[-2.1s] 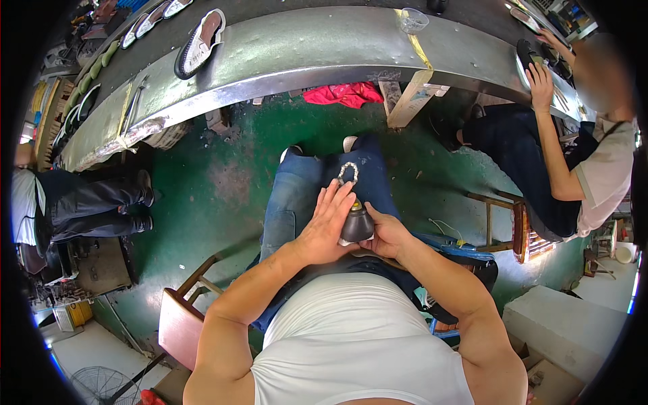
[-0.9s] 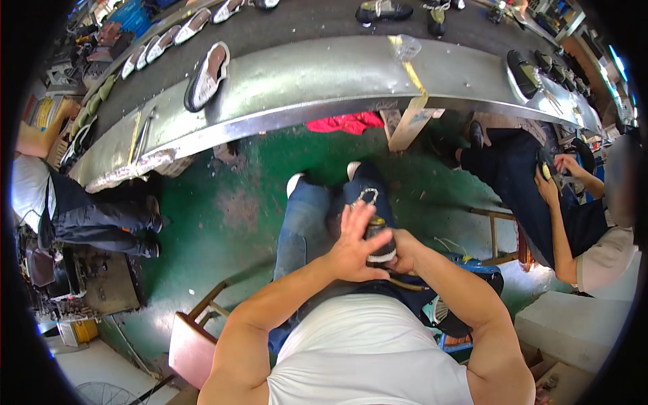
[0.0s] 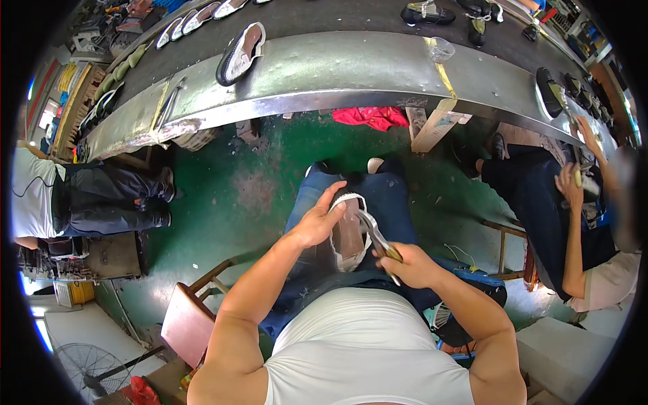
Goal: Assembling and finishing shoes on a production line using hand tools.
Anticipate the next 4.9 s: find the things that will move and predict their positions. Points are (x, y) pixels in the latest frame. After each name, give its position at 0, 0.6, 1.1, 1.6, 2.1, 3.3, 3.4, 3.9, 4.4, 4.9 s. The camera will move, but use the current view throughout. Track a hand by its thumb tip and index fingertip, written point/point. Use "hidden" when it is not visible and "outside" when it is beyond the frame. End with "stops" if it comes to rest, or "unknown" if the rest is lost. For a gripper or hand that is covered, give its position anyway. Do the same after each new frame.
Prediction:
metal lasting pliers with yellow handles: (378, 243) (367, 222) (365, 230) (378, 214) (386, 217) (369, 258) (370, 257) (388, 235) (369, 215) (361, 225)
black and olive loafer with white underside: (349, 229) (346, 231) (347, 233) (350, 230) (358, 231) (364, 224) (365, 224) (368, 227) (356, 228) (348, 219)
left hand: (344, 206)/(344, 186) (340, 206)/(343, 188) (341, 210)/(343, 188) (345, 204)/(346, 186) (347, 223)/(347, 205) (339, 228)/(342, 226) (341, 228)/(343, 227) (357, 241)/(357, 220) (356, 249)/(351, 223) (356, 248)/(330, 217)
right hand: (382, 262)/(378, 257) (369, 235)/(372, 230) (381, 248)/(382, 239) (383, 238)/(384, 238) (377, 238)/(387, 233) (377, 276)/(384, 269) (381, 275)/(387, 268) (400, 247)/(405, 242) (379, 230)/(389, 230) (366, 230)/(377, 234)

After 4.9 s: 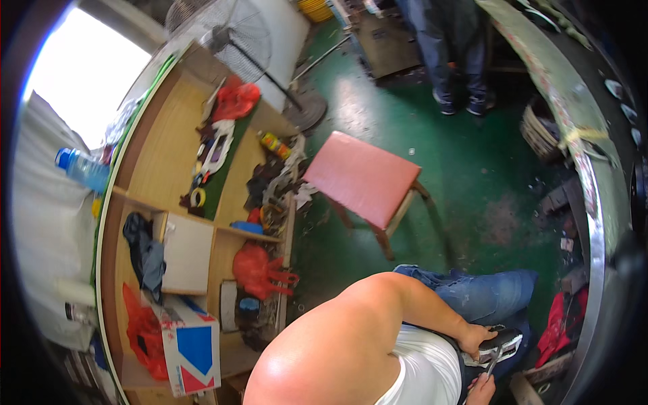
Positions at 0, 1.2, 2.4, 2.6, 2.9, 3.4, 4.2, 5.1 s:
metal lasting pliers with yellow handles: (493, 363) (468, 398) (479, 377) (475, 379) (495, 375) (473, 379) (485, 378) (495, 373)
black and olive loafer with white underside: (496, 348) (483, 365) (483, 361) (488, 366) (486, 368) (482, 363) hidden hidden
left hand: (473, 359)/(497, 328) (482, 363)/(492, 353) (477, 356)/(496, 342) (479, 360)/(501, 355) (478, 363)/(494, 363) (462, 363)/(488, 341) unknown
right hand: (490, 371)/(482, 375) (450, 404)/(453, 402) (465, 385)/(466, 385) (463, 387)/(462, 385) (487, 383)/(475, 386) (470, 385)/(466, 389) (480, 384)/(470, 380) (491, 380)/(481, 374)

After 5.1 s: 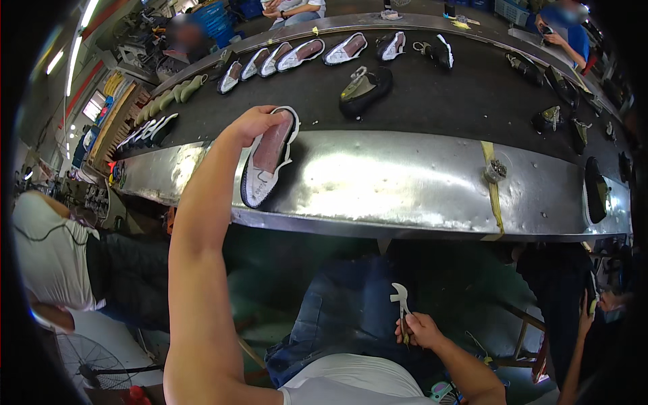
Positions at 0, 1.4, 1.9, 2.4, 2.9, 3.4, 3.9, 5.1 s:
metal lasting pliers with yellow handles: (403, 309) (355, 330) (355, 322) (372, 342) (390, 333) (397, 323) (381, 342) (373, 340)
black and olive loafer with white underside: (268, 156) (340, 336) (345, 334) (356, 328) (373, 322) (371, 323) (375, 321) (373, 311)
left hand: (286, 120)/(283, 120) (325, 321)/(328, 303) (329, 318)/(330, 298) (337, 334)/(329, 308) (348, 331)/(342, 311) (356, 337)/(362, 325) (363, 352)/(355, 321) (344, 316)/(354, 311)
right hand: (407, 315)/(398, 325) (358, 346)/(363, 340) (353, 348)/(359, 342) (355, 338)/(361, 326) (376, 340)/(374, 327) (388, 334)/(392, 331) (395, 350)/(392, 336) (384, 355)/(391, 347)

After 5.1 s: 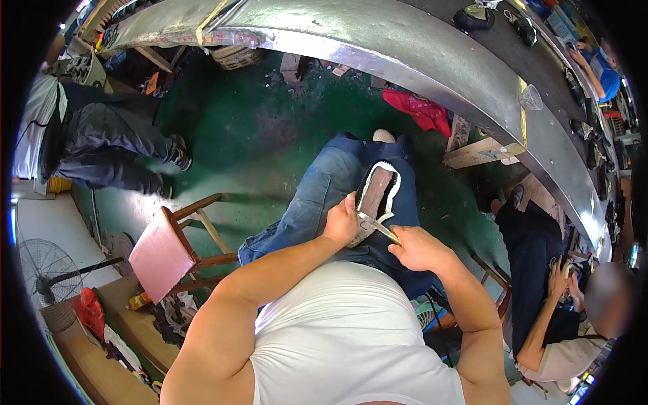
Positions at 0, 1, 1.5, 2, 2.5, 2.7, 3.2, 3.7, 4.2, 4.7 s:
metal lasting pliers with yellow handles: (380, 228) (405, 199) (392, 187) (398, 211) (397, 189) (396, 203) (407, 224) (366, 230) (427, 224) (407, 235)
black and olive loafer with white underside: (373, 200) (371, 201) (374, 203) (376, 201) (358, 190) (362, 192) (343, 218) (354, 215) (364, 210) (371, 213)
left hand: (349, 194)/(355, 194) (368, 207)/(372, 183) (368, 218)/(367, 191) (370, 214)/(361, 198) (363, 213)/(352, 191) (368, 217)/(357, 192) (319, 242)/(317, 198) (325, 237)/(330, 198) (379, 210)/(370, 164) (359, 206)/(360, 197)
right hand: (389, 247)/(397, 240) (406, 215)/(412, 219) (399, 200)/(403, 212) (395, 214)/(396, 225) (392, 194)/(395, 204) (395, 195)/(395, 206) (410, 233)/(402, 239) (375, 242)/(378, 240) (427, 237)/(419, 238) (409, 259)/(411, 257)

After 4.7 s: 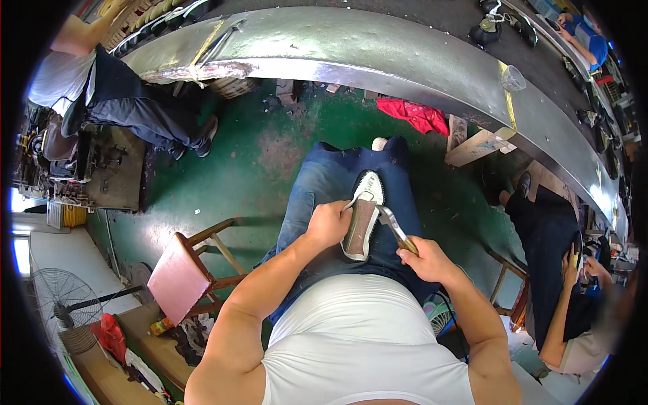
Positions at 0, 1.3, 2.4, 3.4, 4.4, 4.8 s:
metal lasting pliers with yellow handles: (397, 230) (384, 222) (407, 221) (383, 225) (451, 100) (433, 37)
black and olive loafer with white underside: (362, 215) (365, 213) (365, 216) (368, 216) (331, 181) (300, 20)
left hand: (350, 209)/(351, 202) (362, 197)/(357, 185) (376, 204)/(356, 193) (367, 240)/(344, 198) (329, 159)/(335, 163) (313, 12)/(302, 3)
right hand: (402, 251)/(404, 250) (379, 234)/(381, 241) (410, 233)/(416, 243) (389, 236)/(400, 236) (446, 121)/(457, 115) (439, 47)/(449, 40)

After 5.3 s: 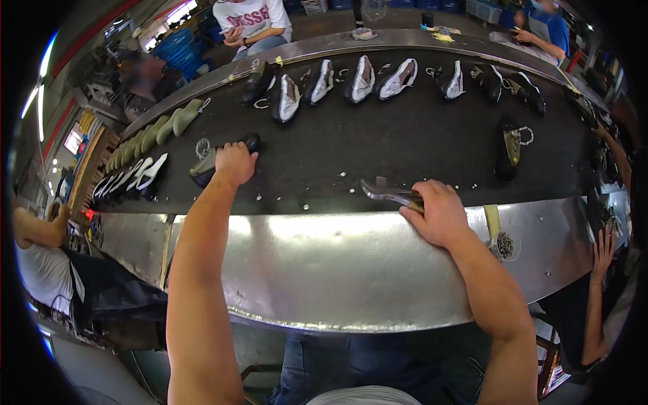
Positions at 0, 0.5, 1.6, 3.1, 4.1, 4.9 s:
metal lasting pliers with yellow handles: (393, 196) (387, 202) (388, 178) (373, 392) outside (345, 387)
black and olive loafer with white underside: (223, 160) (240, 160) stops
black loafer with white underside: (321, 81) (329, 77) (226, 232) stops
black loafer with white underside: (360, 79) (360, 79) (264, 267) outside outside (325, 403)
left hand: (265, 153)/(255, 138) (351, 81)/(332, 89) (287, 275)/(273, 231) (326, 387)/(326, 367) (324, 381)/(322, 359) (319, 376)/(317, 360)
right hand: (411, 210)/(422, 192) (403, 214)/(415, 199) (394, 194)/(407, 175) outside/(368, 403) outside (351, 397)/(356, 392)

